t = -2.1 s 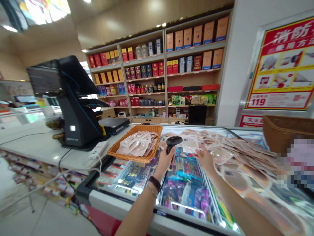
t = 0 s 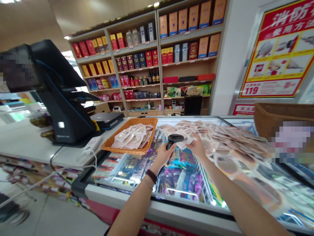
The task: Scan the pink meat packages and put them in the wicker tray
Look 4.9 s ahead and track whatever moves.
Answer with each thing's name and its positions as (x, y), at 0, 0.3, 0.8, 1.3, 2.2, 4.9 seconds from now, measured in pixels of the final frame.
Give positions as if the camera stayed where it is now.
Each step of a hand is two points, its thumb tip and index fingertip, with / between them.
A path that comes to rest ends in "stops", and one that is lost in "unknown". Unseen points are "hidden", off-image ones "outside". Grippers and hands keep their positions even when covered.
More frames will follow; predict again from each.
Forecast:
black handheld barcode scanner: (174, 139) (175, 139) (173, 140) (160, 130) (106, 133) (169, 130)
pink meat package: (186, 140) (184, 142) (181, 138) (178, 134) (131, 131) hidden
left hand: (177, 143)/(172, 149) (178, 143)/(173, 149) (176, 144)/(171, 149) (163, 133)/(161, 139) (109, 134)/(111, 143) (172, 133)/(169, 140)

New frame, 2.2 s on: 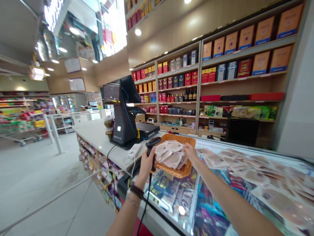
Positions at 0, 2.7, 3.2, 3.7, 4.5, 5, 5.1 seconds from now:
black handheld barcode scanner: (152, 144) (218, 159) (173, 140) (162, 143) (220, 157) (226, 166) (226, 165)
pink meat package: hidden hidden (194, 142) (177, 153) hidden hidden hidden
left hand: (156, 146)/(154, 154) (224, 165)/(216, 172) (177, 143)/(173, 151) (167, 146)/(163, 154) (228, 162)/(219, 169) (235, 172)/(225, 179) (234, 171)/(225, 178)

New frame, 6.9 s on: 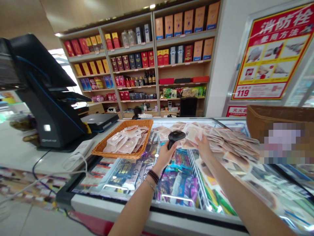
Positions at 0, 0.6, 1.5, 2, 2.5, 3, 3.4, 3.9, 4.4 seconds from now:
black handheld barcode scanner: (175, 137) (174, 136) (111, 135) (138, 128) (171, 137) (172, 137) (171, 137) (173, 137) (179, 139)
pink meat package: (193, 134) (192, 131) (127, 135) hidden hidden hidden hidden hidden hidden
pink meat package: hidden hidden hidden hidden (187, 148) (185, 151) (185, 153) (190, 140) (190, 135)
left hand: (178, 142)/(173, 147) (178, 141)/(173, 147) (114, 137)/(115, 147) (142, 131)/(141, 139) (176, 138)/(171, 146) (177, 141)/(172, 147) (176, 141)/(171, 147) (177, 141)/(172, 148) (182, 144)/(177, 150)
right hand: (193, 135)/(196, 133) (193, 134)/(198, 132) (135, 127)/(135, 124) (182, 132)/(179, 130) (189, 146)/(189, 146) (188, 150)/(190, 147) (188, 153)/(190, 149) (195, 135)/(197, 137) (194, 136)/(194, 134)

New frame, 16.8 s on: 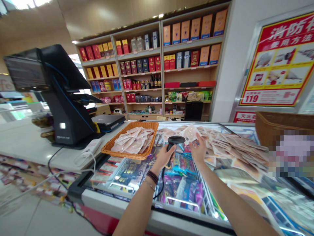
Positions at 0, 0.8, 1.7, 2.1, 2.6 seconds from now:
black handheld barcode scanner: (175, 141) (120, 132) (171, 133) (172, 139) (170, 138)
pink meat package: (190, 134) (136, 127) (136, 134) hidden hidden
pink meat package: hidden hidden (199, 151) (196, 150) (180, 146)
left hand: (178, 145)/(173, 150) (125, 132)/(124, 141) (175, 136)/(170, 143) (177, 141)/(172, 148) (175, 140)/(171, 147)
right hand: (189, 141)/(194, 132) (140, 126)/(143, 120) (200, 145)/(197, 141) (196, 148)/(193, 146) (175, 145)/(176, 141)

